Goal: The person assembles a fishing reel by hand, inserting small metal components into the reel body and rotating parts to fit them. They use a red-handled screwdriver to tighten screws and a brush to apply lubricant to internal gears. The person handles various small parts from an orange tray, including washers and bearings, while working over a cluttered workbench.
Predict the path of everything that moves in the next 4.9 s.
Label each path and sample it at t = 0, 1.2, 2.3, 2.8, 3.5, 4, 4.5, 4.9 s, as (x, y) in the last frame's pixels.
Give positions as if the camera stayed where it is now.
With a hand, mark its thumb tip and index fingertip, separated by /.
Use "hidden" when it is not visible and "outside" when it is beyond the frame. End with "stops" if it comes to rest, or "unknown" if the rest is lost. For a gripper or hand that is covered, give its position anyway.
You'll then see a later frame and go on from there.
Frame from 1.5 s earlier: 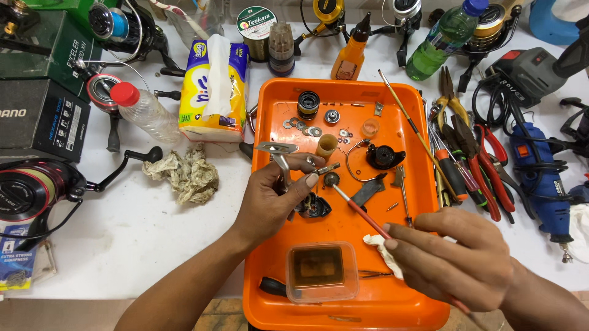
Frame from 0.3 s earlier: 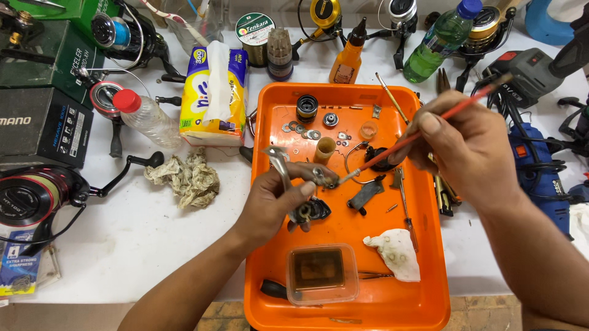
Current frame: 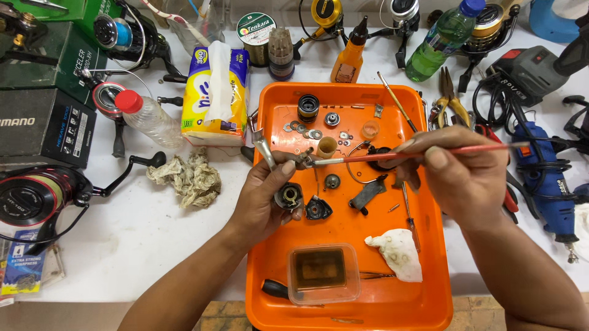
silver fishing reel body: (285, 191) (282, 196) (292, 212) (293, 212) (296, 211) (299, 213) stops
red-handled brush: (414, 154) (425, 143) (342, 148) (340, 151) (339, 154) stops
small pinion gear with bearing: (305, 161) (304, 164) (323, 185) (322, 186) (323, 185) (323, 188) stops
left hand: (291, 166)/(289, 166) (288, 172)/(292, 173) (302, 190)/(310, 189) (304, 191)/(312, 191) (309, 191)/(317, 189) (311, 195)/(318, 189) stops
right hand: (429, 157)/(411, 148) (433, 153)/(404, 149) (328, 198)/(322, 169) (326, 199)/(321, 174) (329, 198)/(321, 174) (327, 205)/(322, 175) (334, 196)/(329, 180) (325, 210)/(323, 178)

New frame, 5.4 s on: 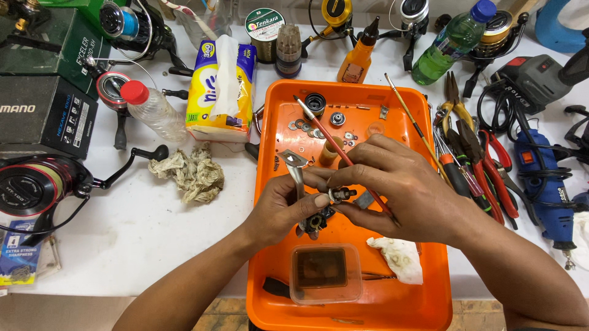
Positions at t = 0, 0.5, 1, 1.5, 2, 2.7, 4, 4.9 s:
silver fishing reel body: (309, 215) (309, 215) (309, 214) (308, 213) (304, 204) (302, 198) (307, 188) (306, 188)
red-handled brush: (348, 161) (356, 156) (359, 154) (360, 156) (367, 151) (375, 153) (356, 170) (349, 167)
small pinion gear with bearing: (338, 195) (340, 193) (340, 192) (338, 190) (340, 185) (341, 182) (330, 196) (326, 195)
left hand: (325, 198)/(333, 195) (324, 198)/(330, 194) (324, 197)/(330, 193) (323, 195)/(329, 191) (327, 190)/(329, 189) (326, 184)/(332, 183) (316, 178)/(329, 163) (315, 181)/(328, 163)
right hand: (334, 203)/(326, 181) (339, 202)/(341, 180) (343, 198)/(342, 178) (347, 197)/(341, 176) (349, 197)/(351, 175) (358, 187)/(356, 175) (344, 200)/(342, 191) (338, 198)/(334, 190)

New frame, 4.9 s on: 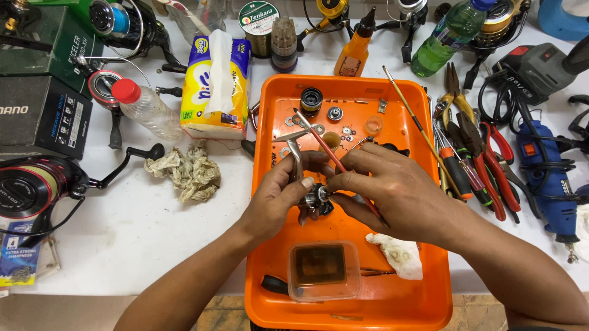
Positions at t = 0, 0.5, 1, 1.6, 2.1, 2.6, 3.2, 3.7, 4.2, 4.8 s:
red-handled brush: (341, 166) (337, 161) (372, 152) (406, 165) (405, 143) stops
small pinion gear with bearing: (322, 193) (317, 186) (317, 189) (311, 182) (319, 186) (320, 183) (322, 187) (321, 190) (311, 201) (313, 210)
left hand: (312, 179)/(325, 160) (306, 176)/(316, 144) (306, 178)/(316, 148) (299, 172)/(305, 143) (304, 192)/(309, 145) (304, 190)/(316, 145) (309, 190)/(319, 144) (308, 194)/(318, 146) (303, 201)/(308, 148) (313, 217)/(315, 155)
right hand: (334, 195)/(330, 188) (328, 186)/(318, 173) (347, 185)/(347, 157) (390, 196)/(399, 174) (374, 226)/(395, 188) (333, 190)/(334, 177) (328, 188)/(331, 179) (333, 197)/(328, 179) (322, 203)/(327, 206) (327, 205)/(319, 211)

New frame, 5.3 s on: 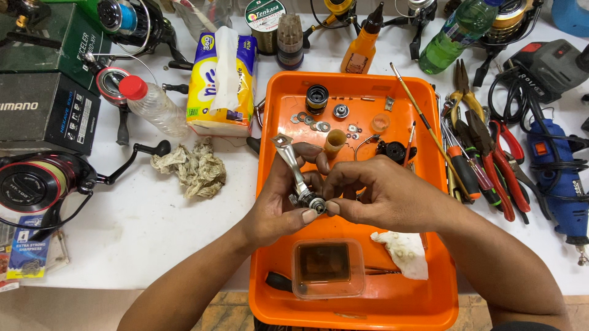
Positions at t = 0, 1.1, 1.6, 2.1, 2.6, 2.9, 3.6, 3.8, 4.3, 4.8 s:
silver fishing reel body: (304, 193) (303, 185) (307, 175) (309, 179) (307, 179) (307, 180) (308, 183) stops
small pinion gear with bearing: (318, 206) (316, 195) (325, 177) (324, 180) (322, 180) (323, 183) (325, 185) (324, 186) (329, 187) (332, 187)
left hand: (315, 216)/(317, 154) (313, 203)/(306, 164) (314, 187)/(317, 152) (326, 200)/(319, 145) (323, 197)/(316, 143) (323, 194)/(315, 144) (324, 199)/(318, 147) (324, 202)/(319, 148) (326, 203)/(321, 148) (329, 204)/(322, 150)
right hand: (332, 203)/(325, 197) (325, 196)/(316, 182) (347, 172)/(338, 165) (338, 179)/(331, 174) (330, 187)/(324, 173) (330, 187)/(322, 177) (334, 188)/(324, 180) (333, 188)/(325, 180) (334, 190)/(326, 177) (338, 192)/(331, 178)

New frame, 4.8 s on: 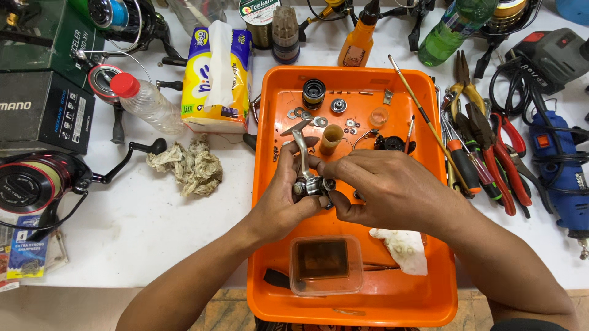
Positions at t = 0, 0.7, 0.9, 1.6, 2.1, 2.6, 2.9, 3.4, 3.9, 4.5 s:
small pinion gear with bearing: (328, 184) (340, 181) (341, 185) (342, 179) (332, 178) (329, 182) (329, 185) (328, 190) (325, 191) (318, 197)
left hand: (325, 201)/(319, 146) (321, 195)/(317, 138) (316, 191)/(315, 136) (315, 186)/(311, 135) (321, 189)/(313, 139) (324, 192)/(316, 139) (323, 192)/(318, 140) (321, 194)/(319, 140) (317, 194)/(320, 142) (314, 205)/(313, 143)
right hand: (334, 189)/(326, 175) (347, 185)/(333, 173) (347, 189)/(329, 175) (356, 183)/(336, 170) (343, 179)/(334, 171) (335, 185)/(331, 176) (333, 190)/(327, 179) (330, 200)/(324, 183) (329, 202)/(320, 181) (328, 199)/(330, 196)

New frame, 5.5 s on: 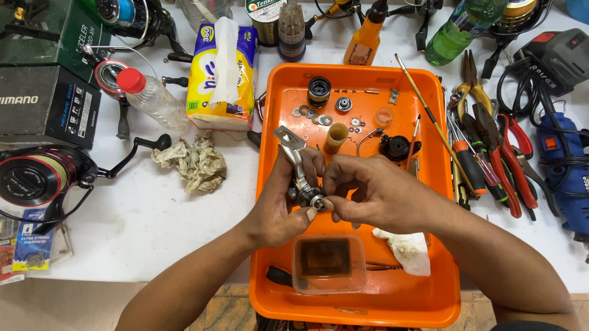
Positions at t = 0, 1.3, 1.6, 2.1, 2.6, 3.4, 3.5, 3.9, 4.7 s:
silver fishing reel body: (304, 189) (309, 172) (308, 177) (310, 180) (309, 179) (307, 174) (309, 174) (309, 177) (308, 183)
small pinion gear with bearing: (318, 202) (328, 167) (334, 180) (334, 186) (330, 185) (325, 174) (326, 177) (328, 183) (325, 188)
left hand: (314, 207)/(312, 173) (312, 175)/(311, 161) (321, 187)/(320, 162) (322, 190)/(326, 163) (324, 179)/(325, 166) (317, 173)/(322, 155) (317, 177)/(322, 155) (320, 186)/(325, 156) (323, 203)/(321, 162)
right hand: (328, 204)/(329, 199) (340, 171)/(336, 162) (344, 187)/(342, 174) (361, 174)/(341, 179) (342, 180)/(342, 189) (338, 179)/(339, 180) (339, 179)/(339, 181) (340, 186)/(342, 187) (330, 190)/(340, 193)

